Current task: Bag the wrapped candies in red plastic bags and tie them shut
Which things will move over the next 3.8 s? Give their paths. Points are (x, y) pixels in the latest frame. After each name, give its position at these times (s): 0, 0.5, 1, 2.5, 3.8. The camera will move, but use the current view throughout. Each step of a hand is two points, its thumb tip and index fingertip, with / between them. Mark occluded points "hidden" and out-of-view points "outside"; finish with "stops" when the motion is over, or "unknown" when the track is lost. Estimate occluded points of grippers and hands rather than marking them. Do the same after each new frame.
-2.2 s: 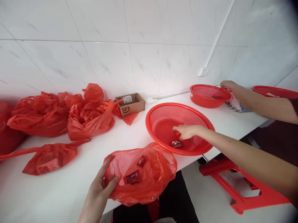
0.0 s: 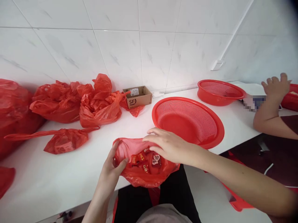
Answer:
red plastic bag: (145, 165) (147, 161) (144, 164) (131, 167) (132, 156)
red plastic colander basket: (188, 123) (191, 109) (195, 108) stops
left hand: (127, 155)/(120, 140) (128, 154)/(121, 141) (115, 167)/(114, 157) (139, 120)/(140, 126) (109, 151)/(112, 157)
right hand: (151, 148)/(143, 145) (189, 128)/(179, 125) (176, 152)/(170, 143) (127, 126)/(115, 112) (162, 133)/(167, 137)

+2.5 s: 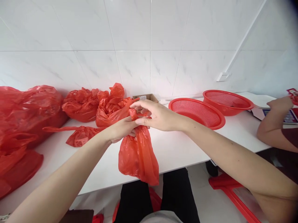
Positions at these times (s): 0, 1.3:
left hand: (147, 120)/(146, 125) (120, 145)/(122, 151)
right hand: (137, 122)/(130, 111) (166, 135)/(169, 139)

